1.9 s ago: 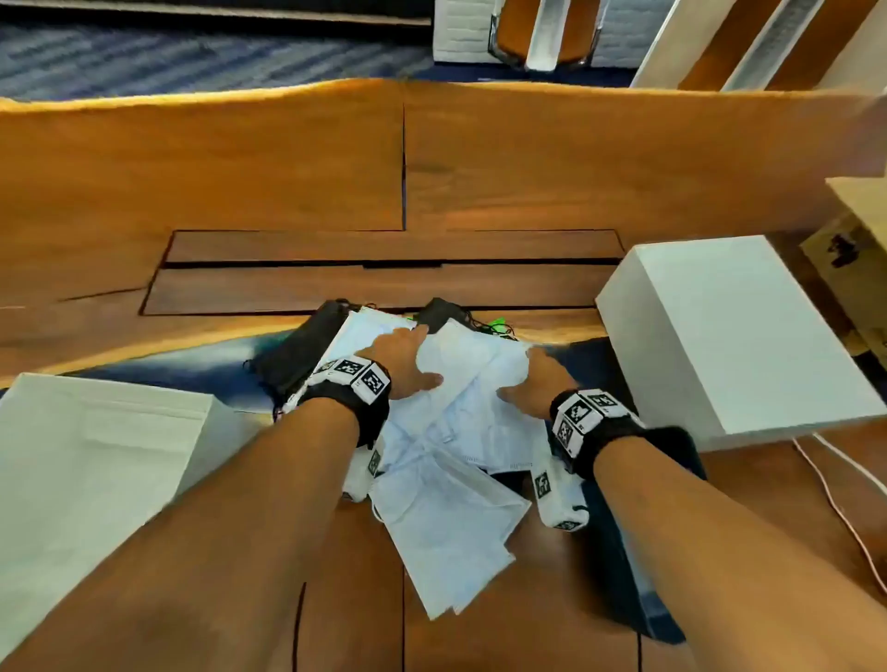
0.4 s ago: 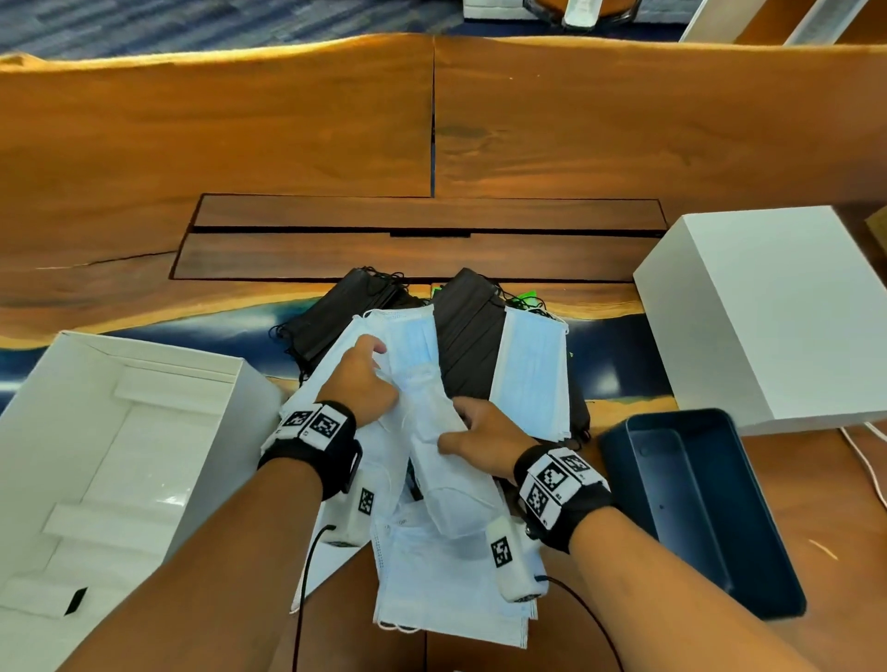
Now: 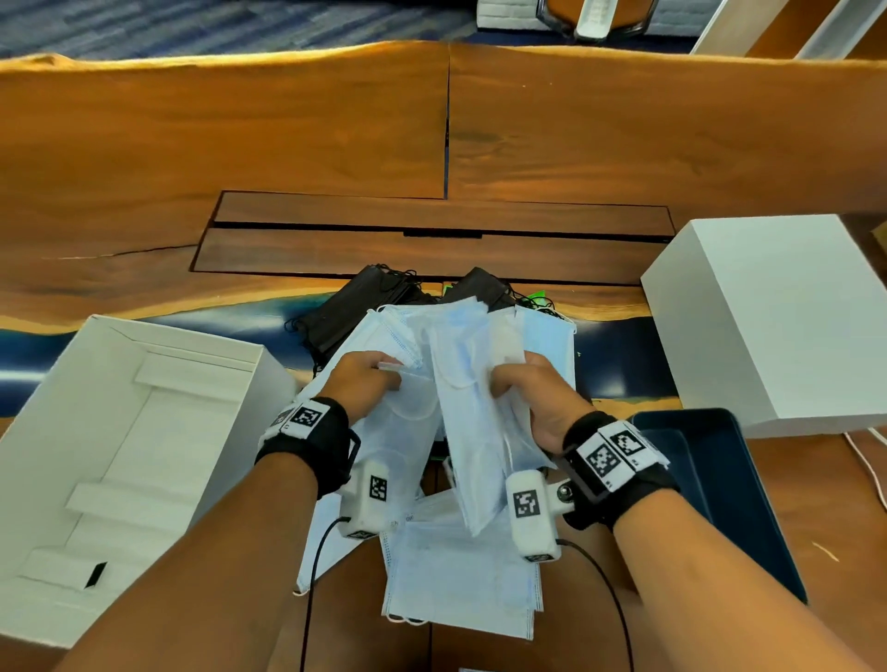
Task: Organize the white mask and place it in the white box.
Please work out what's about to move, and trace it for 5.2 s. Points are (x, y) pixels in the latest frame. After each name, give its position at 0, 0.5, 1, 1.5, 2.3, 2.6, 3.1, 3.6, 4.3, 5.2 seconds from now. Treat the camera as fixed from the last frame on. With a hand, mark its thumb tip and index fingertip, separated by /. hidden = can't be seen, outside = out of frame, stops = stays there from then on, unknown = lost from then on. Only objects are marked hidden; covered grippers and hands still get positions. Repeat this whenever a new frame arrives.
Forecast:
stack of pale blue-white masks: (450, 402) (415, 423) (409, 509) (434, 447) (419, 400) (407, 375) (431, 352) (447, 359) (437, 378) (450, 372)
left hand: (389, 384)/(404, 378) (356, 345)/(408, 357) (389, 477)/(391, 459) (395, 385)/(409, 397) (388, 363)/(361, 336) (380, 336)/(376, 348) (389, 297)/(400, 327) (394, 287)/(426, 321) (430, 304)/(426, 330) (421, 361)/(419, 349)
right hand: (482, 394)/(476, 378) (431, 413)/(433, 399) (406, 506)/(412, 469) (408, 428)/(414, 415) (416, 390)/(416, 382) (402, 364)/(406, 355) (425, 335)/(437, 323) (452, 333)/(438, 341) (424, 350)/(417, 343) (473, 352)/(478, 343)

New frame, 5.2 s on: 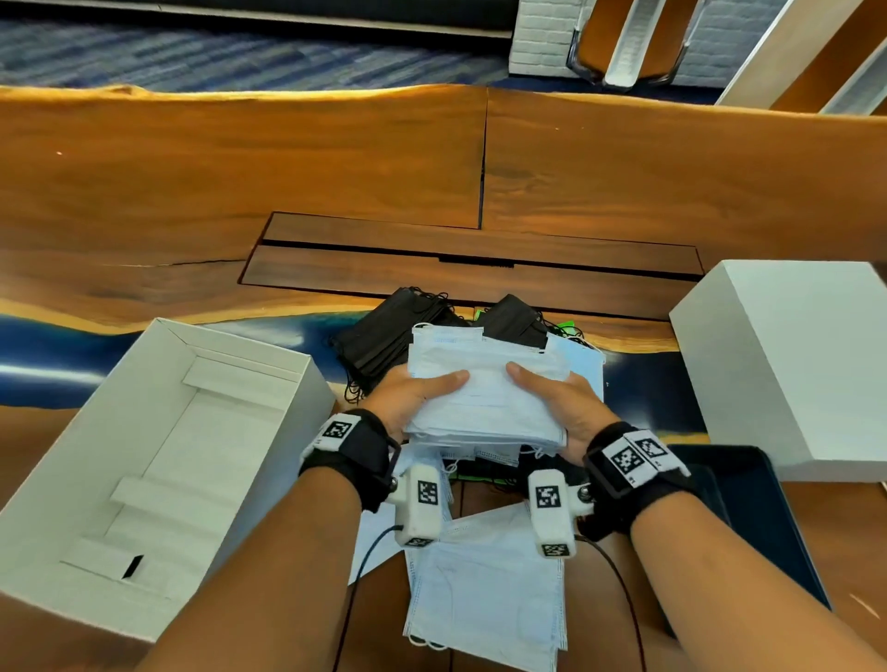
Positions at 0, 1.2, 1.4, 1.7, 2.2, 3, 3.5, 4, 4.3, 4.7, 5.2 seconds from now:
stack of pale blue-white masks: (485, 392) (475, 414) (468, 413) (424, 394) (228, 438) (147, 545) (152, 548) (145, 542) stops
left hand: (458, 379)/(455, 368) (470, 368)/(471, 372) (459, 371)/(458, 369) (409, 358)/(402, 345) (158, 420)/(149, 412) (8, 519)/(35, 501) (9, 511)/(37, 487) (59, 493)/(48, 487) (45, 503)/(25, 494) (182, 381)/(173, 363) (440, 404)/(429, 399)
right hand: (510, 373)/(512, 366) (485, 374)/(485, 372) (466, 396)/(466, 383) (432, 409)/(432, 391) (255, 450)/(261, 436) (174, 536)/(207, 493) (176, 535)/(164, 477) (155, 580)/(165, 472) (150, 532)/(176, 458) (365, 411)/(370, 395) (565, 413)/(592, 409)

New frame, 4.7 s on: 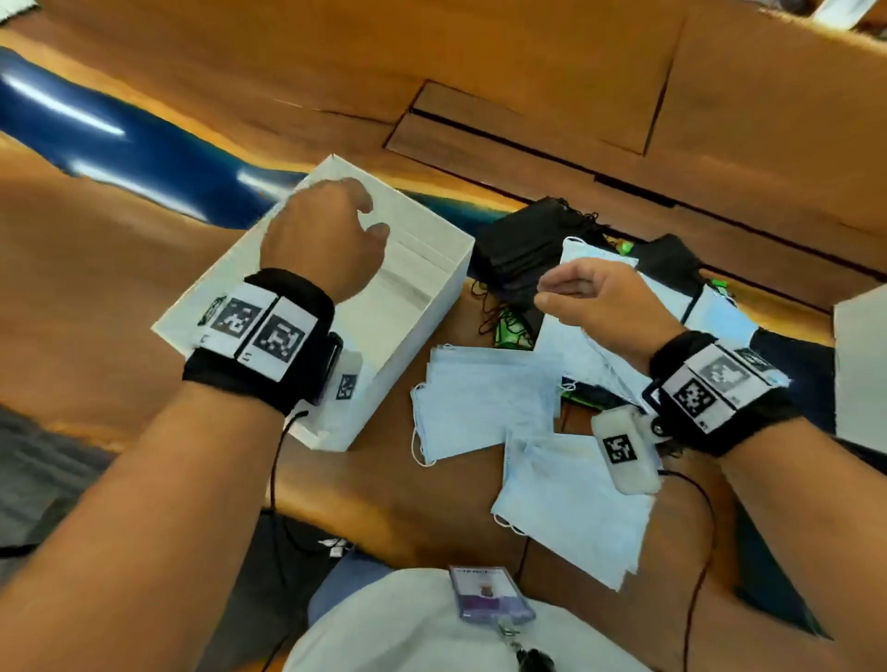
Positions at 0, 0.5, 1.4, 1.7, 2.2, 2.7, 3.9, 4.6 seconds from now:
stack of pale blue-white masks: (638, 326) (638, 326) (605, 344) (649, 363) (601, 377) (588, 333) (614, 347) (617, 358)
left hand: (383, 217)/(369, 198) (589, 320)/(573, 313) (613, 328)/(598, 295) (620, 302)/(629, 289) (624, 278)/(625, 303) (576, 278)/(556, 280) (603, 300)/(598, 300) (608, 316)/(606, 311)
right hand: (537, 301)/(541, 287) (701, 369)/(732, 374) (678, 349)/(687, 344) (723, 323)/(711, 334) (644, 347)/(646, 341) (665, 294)/(677, 296) (647, 312)/(648, 307) (641, 319)/(662, 317)

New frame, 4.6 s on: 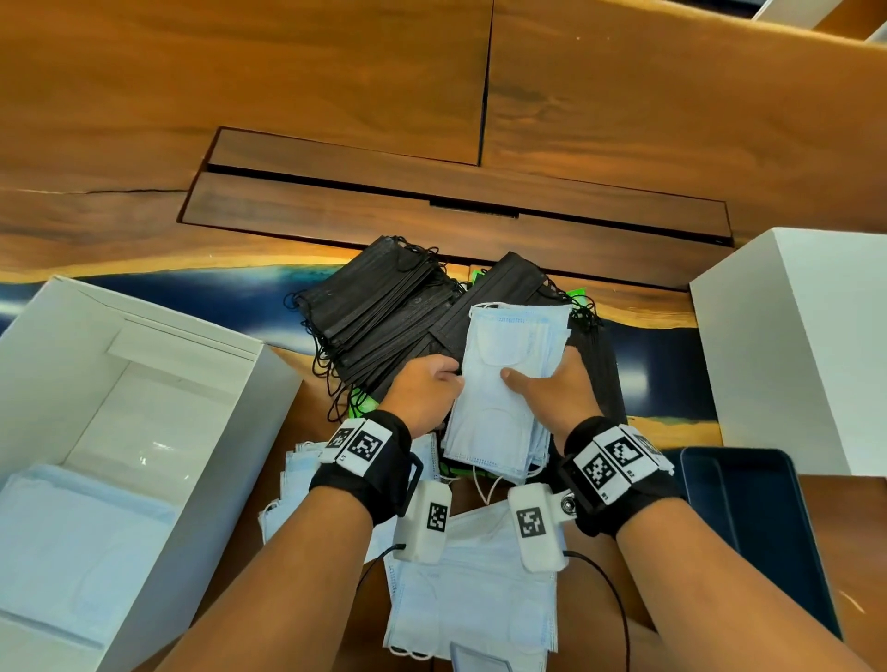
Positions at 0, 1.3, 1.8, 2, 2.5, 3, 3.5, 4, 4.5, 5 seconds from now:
stack of pale blue-white masks: (506, 388) (109, 510) outside outside outside outside (14, 613) outside stops
left hand: (459, 374)/(462, 363) (214, 373)/(212, 348) outside outside outside (115, 448)/(106, 445) (68, 535)/(103, 472) (167, 436)/(179, 397) (318, 422)/(322, 413) (427, 540)/(432, 505)
right hand: (496, 367)/(523, 351) (232, 426)/(212, 398) (98, 508)/(109, 464) (74, 512)/(88, 471) (44, 568)/(99, 519) (96, 566)/(126, 541) (114, 573)/(156, 499) (141, 445)/(152, 433) (337, 450)/(337, 445) (452, 530)/(449, 507)

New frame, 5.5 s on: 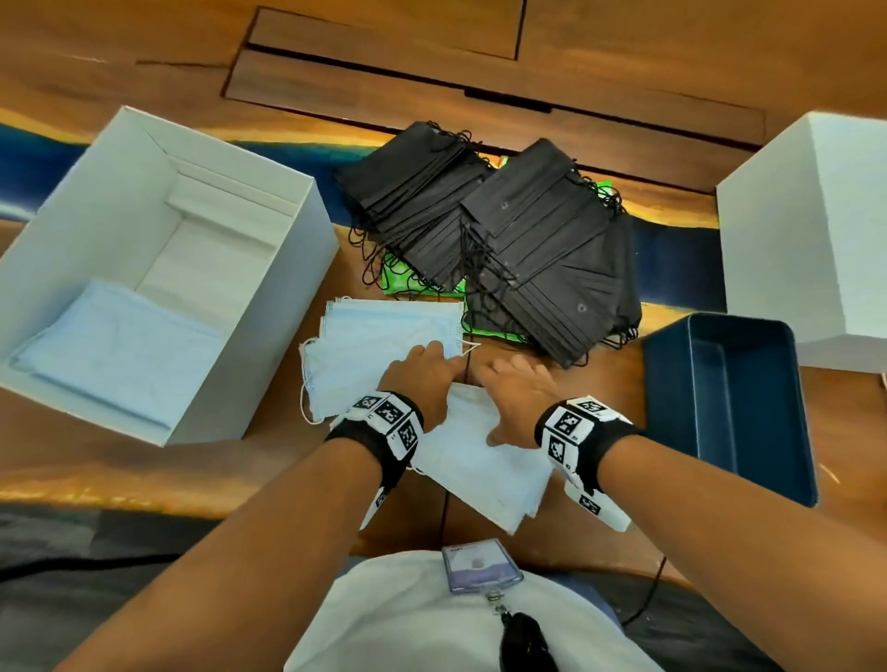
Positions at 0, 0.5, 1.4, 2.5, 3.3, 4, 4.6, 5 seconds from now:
stack of pale blue-white masks: (478, 454) (457, 371) (398, 370) (394, 346) (388, 368) (409, 362) (397, 357) (389, 366)
left hand: (440, 401)/(456, 373) (426, 325)/(399, 314) (323, 387)/(312, 371) (337, 309)/(338, 323) (352, 328)/(349, 305) (361, 327)/(360, 325) (369, 357)/(336, 331) (366, 348)/(323, 328)
right hand: (486, 439)/(476, 384) (474, 366)/(467, 347) (408, 343)/(402, 337) (376, 334)/(372, 309) (388, 364)/(379, 340) (418, 357)/(419, 334) (409, 373)/(424, 327) (390, 374)/(398, 352)

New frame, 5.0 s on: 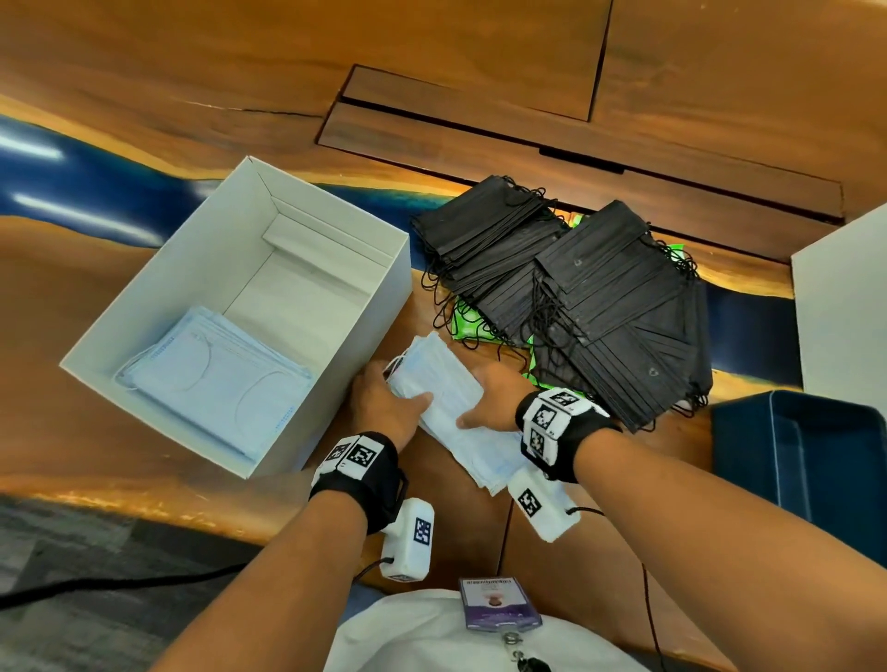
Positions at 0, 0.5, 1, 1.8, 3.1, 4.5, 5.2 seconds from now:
stack of pale blue-white masks: (453, 412) (468, 399) (465, 366) (510, 367) (449, 328) (448, 318) (267, 324)
left hand: (432, 392)/(391, 367) (463, 360)/(468, 355) (466, 328)/(457, 328) (475, 350)/(473, 336) (456, 319)/(447, 293) (398, 283)/(389, 254) (206, 297)/(226, 263)
right hand: (456, 421)/(463, 398) (459, 403)/(451, 369) (468, 411)/(458, 368) (537, 350)/(533, 340) (474, 324)/(460, 303) (486, 304)/(494, 267) (295, 295)/(316, 276)

